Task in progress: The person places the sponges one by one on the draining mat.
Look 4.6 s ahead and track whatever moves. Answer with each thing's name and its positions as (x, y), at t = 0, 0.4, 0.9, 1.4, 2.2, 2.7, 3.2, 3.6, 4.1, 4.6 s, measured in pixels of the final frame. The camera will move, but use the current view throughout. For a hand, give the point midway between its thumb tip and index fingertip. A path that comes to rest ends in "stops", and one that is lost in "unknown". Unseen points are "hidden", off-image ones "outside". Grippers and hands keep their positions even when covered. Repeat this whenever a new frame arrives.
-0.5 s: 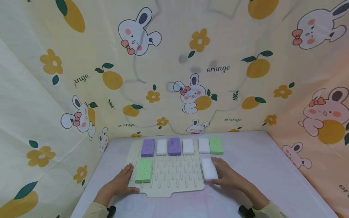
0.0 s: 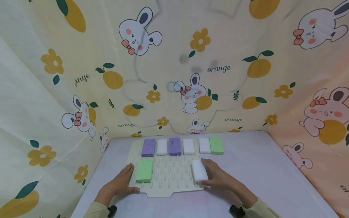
white sponge: (200, 171) (193, 171) (187, 171) (181, 170) (172, 169) (166, 168) (162, 169) stops
right hand: (204, 170) (199, 170) (192, 170) (186, 169) (176, 169) (170, 168) (167, 168) stops

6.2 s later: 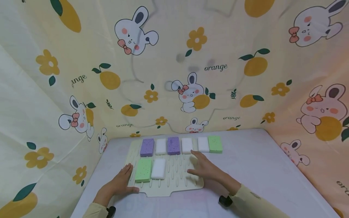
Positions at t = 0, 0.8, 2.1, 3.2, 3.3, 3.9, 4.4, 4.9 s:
right hand: (192, 160) (207, 154) (221, 143) stops

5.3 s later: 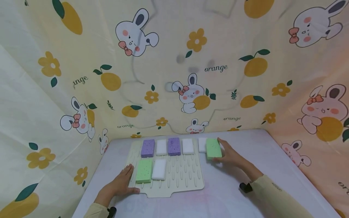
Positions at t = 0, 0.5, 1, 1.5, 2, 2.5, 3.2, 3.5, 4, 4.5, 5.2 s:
green sponge: (213, 149) (208, 152) (204, 155) (201, 157) (194, 160) (187, 163) (178, 167) (176, 168) stops

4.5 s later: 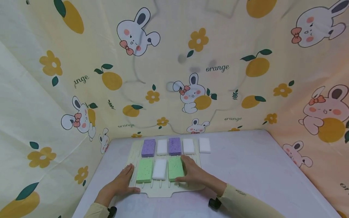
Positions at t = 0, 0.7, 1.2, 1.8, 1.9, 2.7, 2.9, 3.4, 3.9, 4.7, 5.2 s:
right hand: (182, 167) (191, 160) (199, 155) (206, 150) (207, 149) (210, 146) (210, 145) (209, 145) (209, 145) (210, 145) (209, 148)

